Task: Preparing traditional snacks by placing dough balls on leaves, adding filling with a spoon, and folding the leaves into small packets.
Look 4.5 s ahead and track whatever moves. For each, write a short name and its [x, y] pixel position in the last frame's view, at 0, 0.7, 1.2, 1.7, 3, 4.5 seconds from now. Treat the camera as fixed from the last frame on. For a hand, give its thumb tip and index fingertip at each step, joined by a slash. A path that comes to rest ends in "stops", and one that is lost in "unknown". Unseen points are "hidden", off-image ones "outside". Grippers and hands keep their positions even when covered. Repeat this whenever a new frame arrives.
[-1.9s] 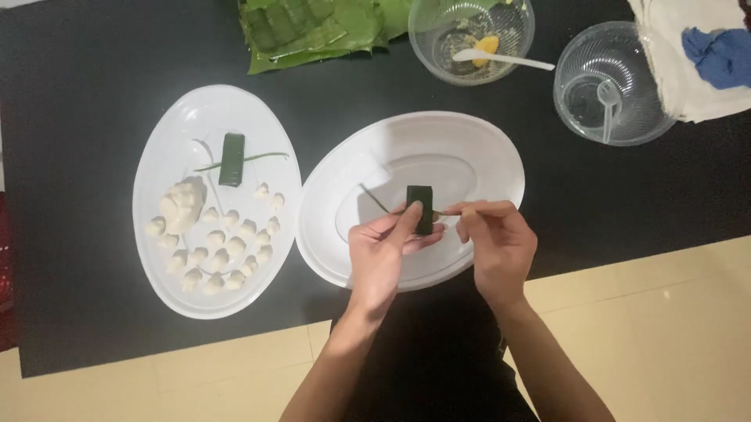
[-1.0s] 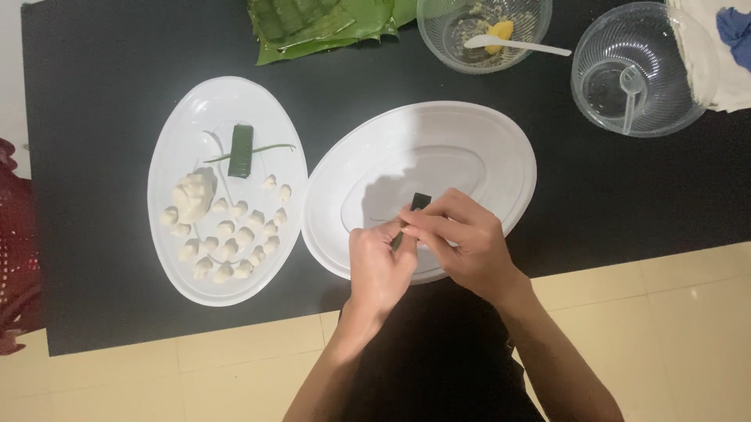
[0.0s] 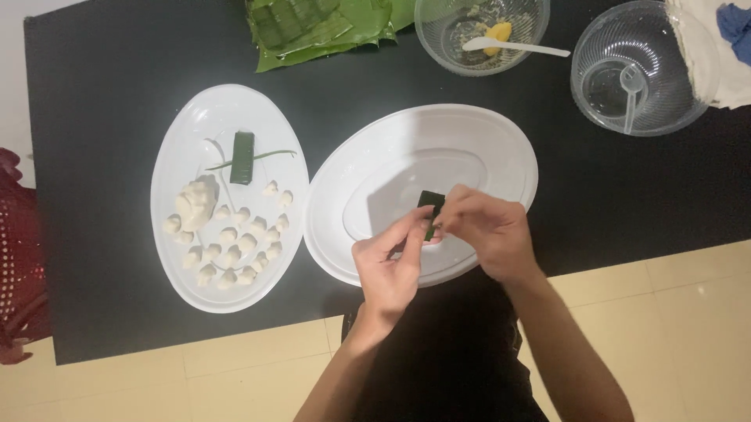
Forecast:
tied banana leaf packet: [431, 215] [419, 214] [427, 218] [429, 218] [434, 231] [417, 226]
left hand: [423, 222]/[430, 206] [421, 220]/[421, 207] [412, 212]/[424, 210] [412, 217]/[418, 218] [400, 219]/[417, 224] [366, 217]/[376, 215]
right hand: [439, 219]/[437, 228] [426, 200]/[432, 208] [423, 219]/[422, 225] [424, 220]/[421, 223] [423, 237]/[414, 231] [425, 240]/[431, 234]

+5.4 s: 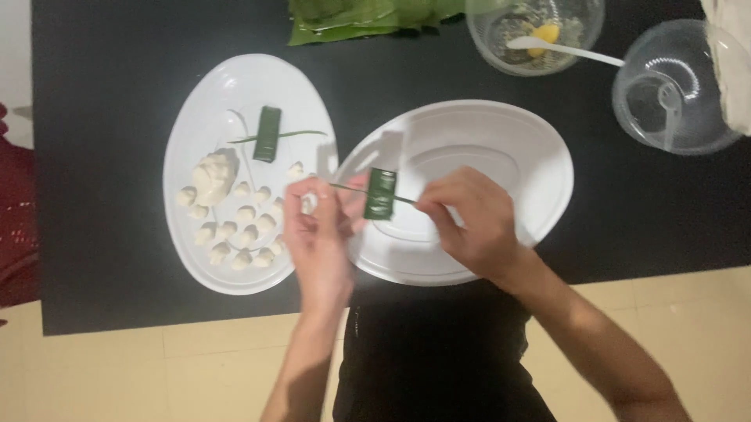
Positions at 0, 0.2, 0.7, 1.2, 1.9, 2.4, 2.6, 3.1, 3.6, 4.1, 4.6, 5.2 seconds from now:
tied banana leaf packet: [380, 195] [313, 167] [292, 139] [285, 138] stops
rectangular banana leaf piece: hidden hidden hidden hidden outside outside [359, 14] [394, 193] [289, 255] [254, 244] [390, 200] [461, 200]
small white dough ball: hidden hidden hidden hidden hidden hidden hidden hidden hidden [248, 174] [565, 189] hidden
clear plastic spoon: [670, 110] [670, 110] [670, 110] [670, 110] [670, 110] [670, 110] [670, 110] [670, 110] [670, 110] [670, 110] [670, 110] [672, 93]
left hand: [323, 185]/[328, 181] [254, 154]/[258, 156] [231, 135]/[227, 138] [206, 122]/[205, 127] [198, 177]/[218, 186] [247, 185]/[256, 181] [315, 149]/[315, 114] [370, 178]/[371, 173] [259, 261]/[271, 240] [216, 261]/[237, 235] [369, 198]/[368, 190] [439, 179]/[450, 164]
right hand: [412, 198]/[420, 203] [326, 174]/[344, 175] [293, 129]/[306, 130] [267, 145]/[270, 131] outside outside [407, 28]/[423, 44] [471, 152]/[474, 149] [255, 191]/[250, 184] [244, 183]/[237, 169] [580, 161]/[569, 171] [681, 111]/[683, 114]

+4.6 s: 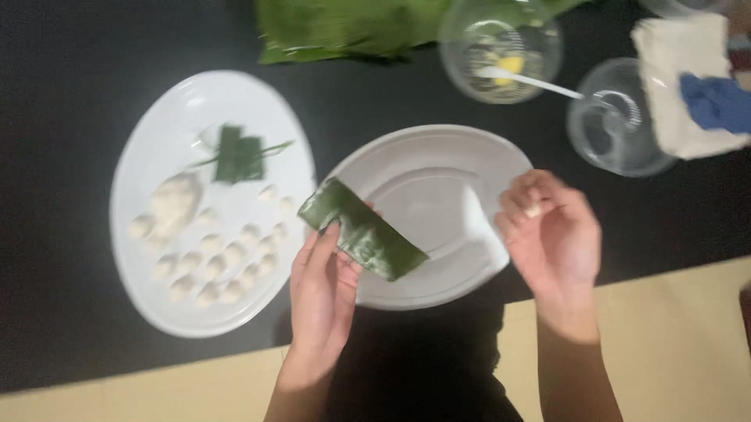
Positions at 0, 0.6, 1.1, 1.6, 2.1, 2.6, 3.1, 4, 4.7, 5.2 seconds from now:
rectangular banana leaf piece: [361, 230] [419, 229] [417, 212] [422, 196] [397, 199] [384, 201] [384, 209] [387, 212] [389, 196] [389, 196]
clear plastic spoon: [616, 135] [609, 107] [576, 104] [611, 68] [411, 183] [400, 198] [389, 209] [617, 78] [407, 193] [399, 192]
left hand: [339, 230]/[336, 220] [411, 205]/[419, 187] [411, 191]/[415, 171] [400, 172]/[422, 152] [369, 178]/[405, 166] [347, 186]/[375, 158] [351, 192]/[387, 174] [377, 199]/[345, 191] [424, 187]/[447, 196] [402, 189]/[422, 229]
right hand: [545, 184]/[536, 193] [615, 126]/[616, 129] [604, 110]/[604, 125] [626, 74]/[658, 99] [428, 187]/[454, 201] [417, 196]/[453, 218] [403, 207]/[438, 222] [621, 81]/[629, 119] [541, 185]/[517, 176] [603, 56]/[610, 75]

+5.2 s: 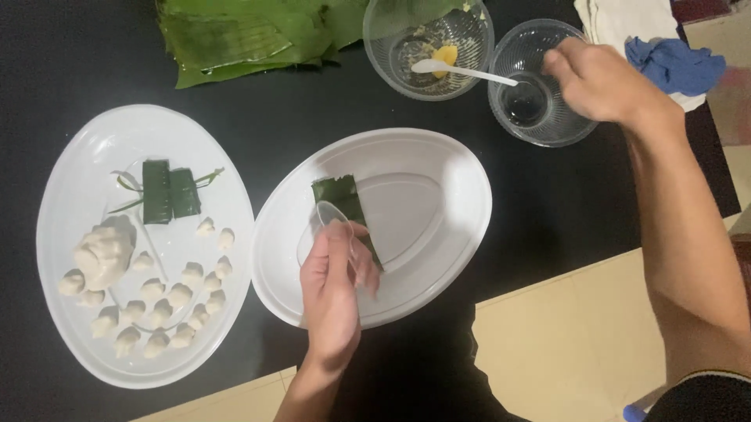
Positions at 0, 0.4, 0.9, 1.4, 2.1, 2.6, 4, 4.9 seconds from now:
small white dough ball: hidden [546, 72] [576, 81] [627, 96] [386, 245] [364, 266] [374, 266] [377, 240]
clear plastic spoon: [338, 225] [460, 159] [509, 135] [567, 108] [533, 112] stops
left hand: [337, 225]/[362, 263] [450, 186]/[453, 170] [523, 129]/[530, 138] [591, 120]/[586, 125] [401, 244]/[405, 243] [381, 272]/[373, 242] [394, 267]/[399, 271] [342, 235]/[391, 226]
right hand: [548, 56]/[560, 72] [545, 75]/[554, 68] [543, 74]/[535, 76] [665, 91]/[634, 93] [380, 259]/[380, 234] [359, 270]/[357, 256] [376, 277]/[369, 257] [383, 236]/[380, 216]

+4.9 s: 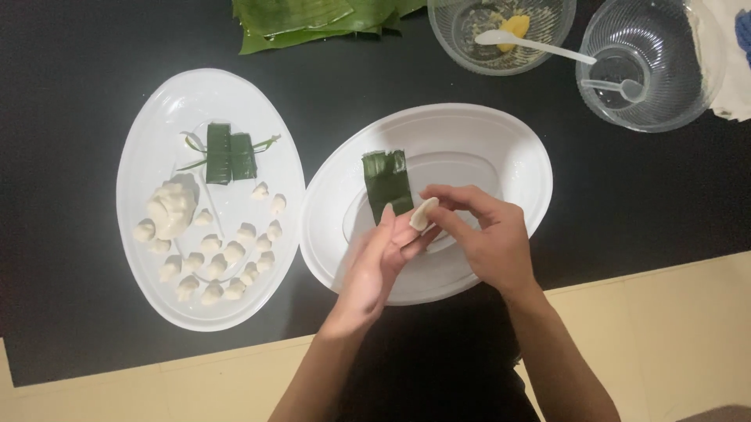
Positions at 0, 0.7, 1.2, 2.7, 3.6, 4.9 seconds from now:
small white dough ball: [424, 215] [393, 219] [413, 229] [413, 238] [396, 233] [409, 238]
left hand: [390, 205]/[439, 202] [414, 217]/[424, 214] [431, 228]/[443, 231] [439, 234]/[442, 241] [426, 221]/[432, 226] [429, 267]/[431, 240]
right hand: [431, 211]/[430, 190] [531, 257]/[461, 216] [410, 250]/[405, 210] [411, 237]/[402, 226] [403, 252]/[397, 218] [420, 232]/[405, 222]

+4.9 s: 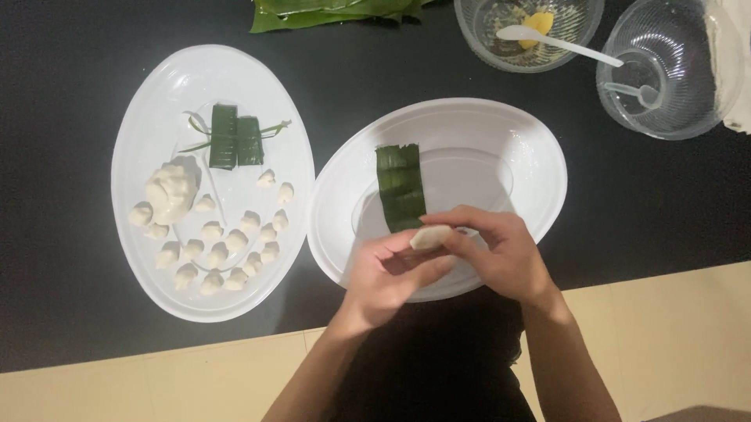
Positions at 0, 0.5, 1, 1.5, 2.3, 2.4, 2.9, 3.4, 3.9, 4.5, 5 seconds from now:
rectangular banana leaf piece: [401, 191] [401, 191] [401, 191] [398, 198] [424, 216] [422, 220] [427, 223] [409, 226] [409, 221] [414, 221] [414, 204]
small white dough ball: [429, 237] [420, 242] [392, 177] [393, 181] [417, 197] [415, 197] [422, 199] [408, 204] [402, 204] [402, 199] [404, 186]
white plastic spoon: [556, 42] [556, 42] [556, 42] [556, 42] [556, 42] [556, 42] [556, 42] [556, 42] outside [564, 23] outside
clear bowl of yellow filling: [528, 15] [528, 15] [528, 15] [528, 15] [528, 15] [528, 15] [528, 15] [528, 15] [528, 15] [528, 15] outside
left hand: [451, 267]/[452, 239] [443, 275]/[440, 236] [394, 203]/[380, 185] [392, 187]/[360, 168] [434, 208]/[421, 193] [433, 204]/[421, 195] [429, 201]/[420, 202] [419, 194]/[415, 184] [403, 200]/[406, 184] [414, 205]/[414, 190] [395, 186]/[406, 174]
right hand: [441, 231]/[425, 219] [438, 246]/[434, 231] [400, 175]/[404, 167] [421, 166]/[432, 157] [430, 195]/[437, 198] [435, 196]/[439, 201] [432, 200]/[441, 210] [522, 122]/[510, 112] [577, 8]/outside [594, 17]/[597, 22] outside

